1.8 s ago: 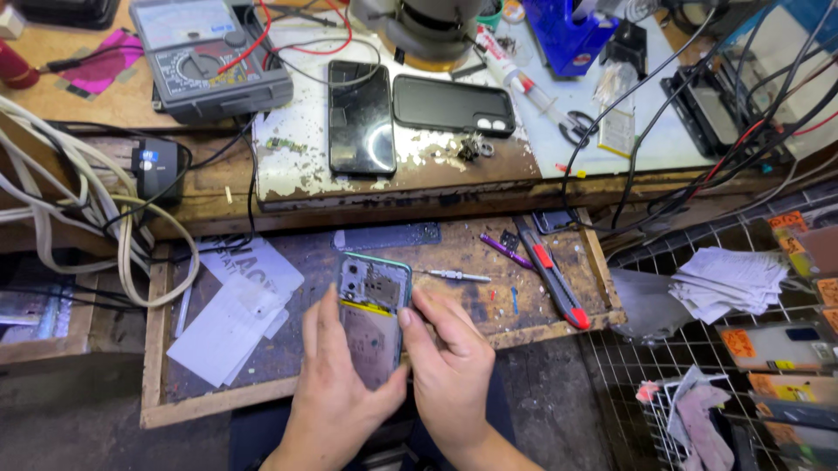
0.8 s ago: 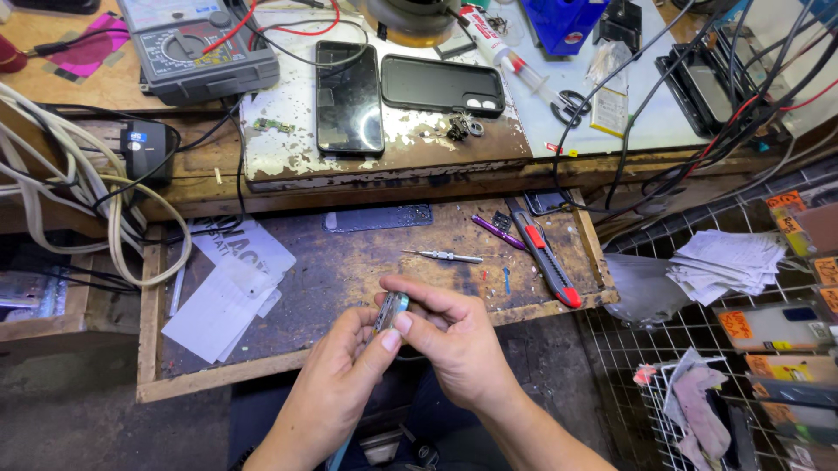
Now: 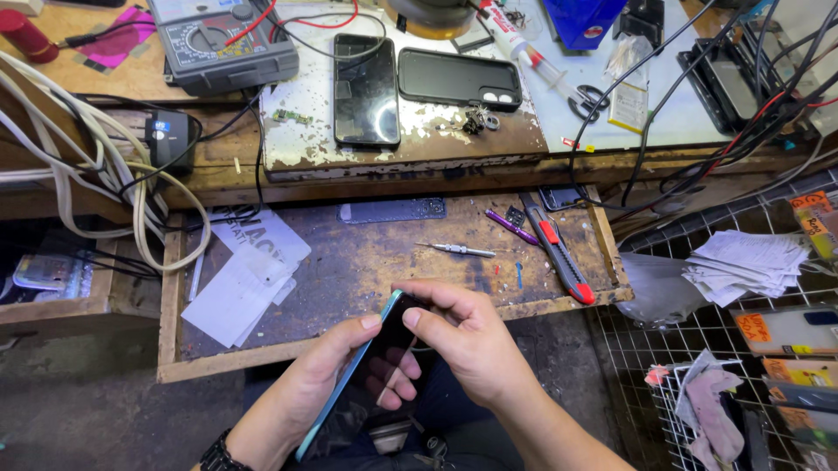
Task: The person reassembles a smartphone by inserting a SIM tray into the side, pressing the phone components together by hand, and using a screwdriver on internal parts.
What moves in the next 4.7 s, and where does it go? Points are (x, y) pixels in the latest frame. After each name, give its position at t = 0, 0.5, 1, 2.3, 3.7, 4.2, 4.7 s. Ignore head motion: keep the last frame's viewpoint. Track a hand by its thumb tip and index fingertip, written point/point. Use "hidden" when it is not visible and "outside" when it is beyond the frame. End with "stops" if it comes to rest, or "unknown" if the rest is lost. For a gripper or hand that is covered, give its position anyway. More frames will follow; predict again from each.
teal smartphone with back cover removed: (363, 370) (359, 393) outside outside outside outside outside
left hand: (369, 317)/(409, 351) (383, 343)/(403, 366) outside outside outside outside outside
right hand: (411, 317)/(395, 290) (415, 335)/(399, 305) outside/(415, 450) outside outside outside outside

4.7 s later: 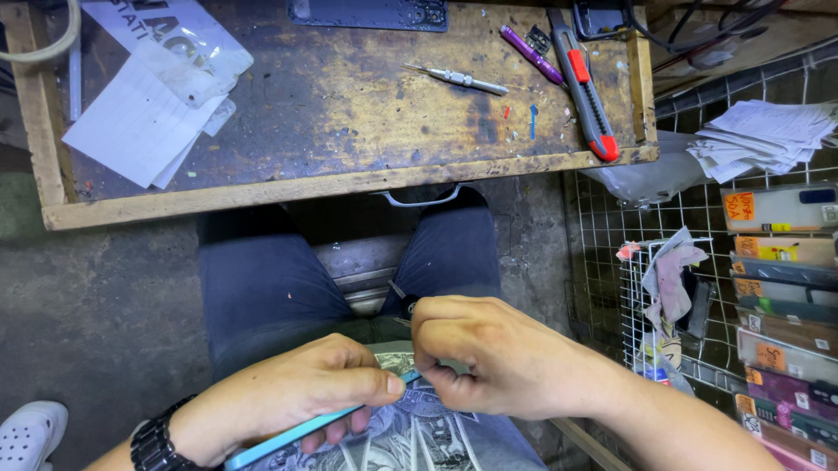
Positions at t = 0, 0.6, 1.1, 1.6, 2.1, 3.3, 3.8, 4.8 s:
teal smartphone with back cover removed: (323, 420) (383, 366) (380, 319) (375, 315) (373, 314) (375, 325) (386, 329) (375, 355)
left hand: (400, 385)/(364, 421) (413, 391)/(378, 342) (416, 349)/(362, 245) (419, 342)/(356, 245) (416, 330)/(346, 251) (414, 339)/(372, 260) (417, 355)/(390, 263) (394, 316)/(414, 277)
right hand: (432, 380)/(438, 365) (471, 328)/(462, 310) (444, 312)/(432, 308) (439, 308)/(432, 303) (428, 307)/(428, 297) (436, 306)/(428, 298) (435, 316)/(432, 314) (406, 310)/(397, 273)

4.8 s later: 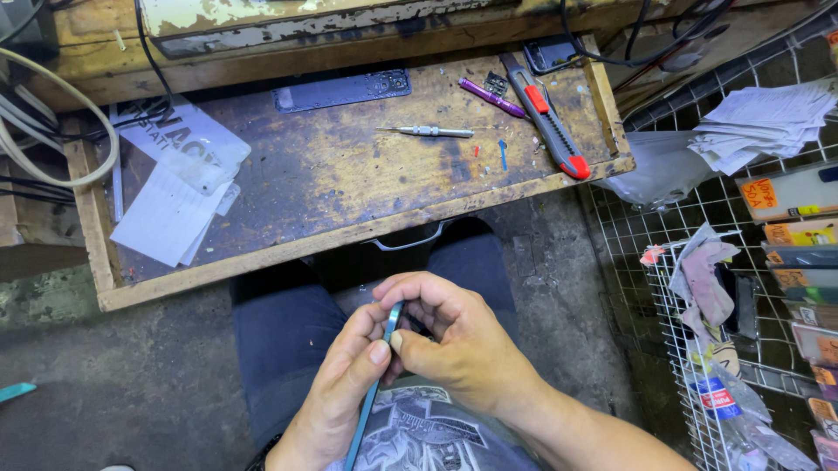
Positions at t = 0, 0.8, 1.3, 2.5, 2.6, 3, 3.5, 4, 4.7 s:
teal smartphone with back cover removed: (373, 386) (368, 386) (367, 377) (319, 260) (315, 248) (311, 229) (301, 225) (303, 227) (296, 233)
left hand: (383, 348)/(408, 310) (375, 345)/(403, 316) (372, 348)/(407, 305) (361, 263)/(278, 217) (354, 251)/(273, 203) (351, 229)/(271, 187) (341, 212)/(260, 175) (343, 220)/(262, 180) (337, 223)/(261, 184)
right hand: (393, 340)/(381, 308) (395, 342)/(366, 297) (398, 324)/(376, 274) (368, 239)/(374, 240) (364, 227)/(370, 225) (356, 207)/(366, 206) (365, 187)/(363, 190) (360, 194)/(358, 198) (361, 196)/(359, 196)

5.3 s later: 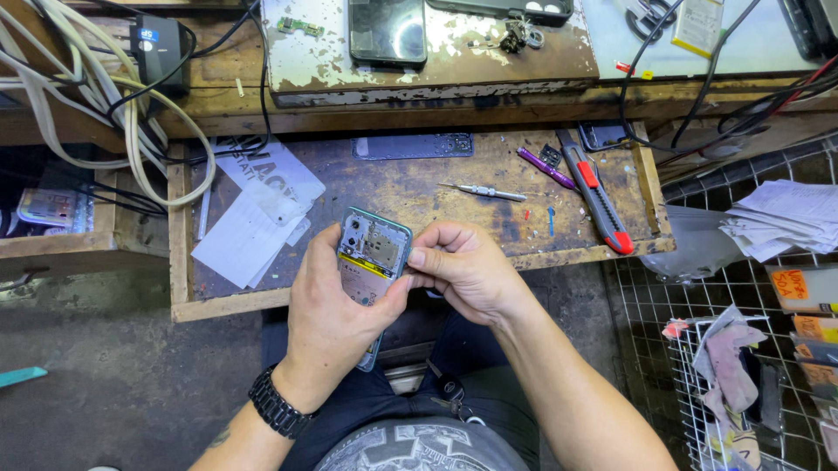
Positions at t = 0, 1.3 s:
teal smartphone with back cover removed: (365, 279) (324, 281)
left hand: (405, 282)/(348, 226) (387, 248)/(367, 286)

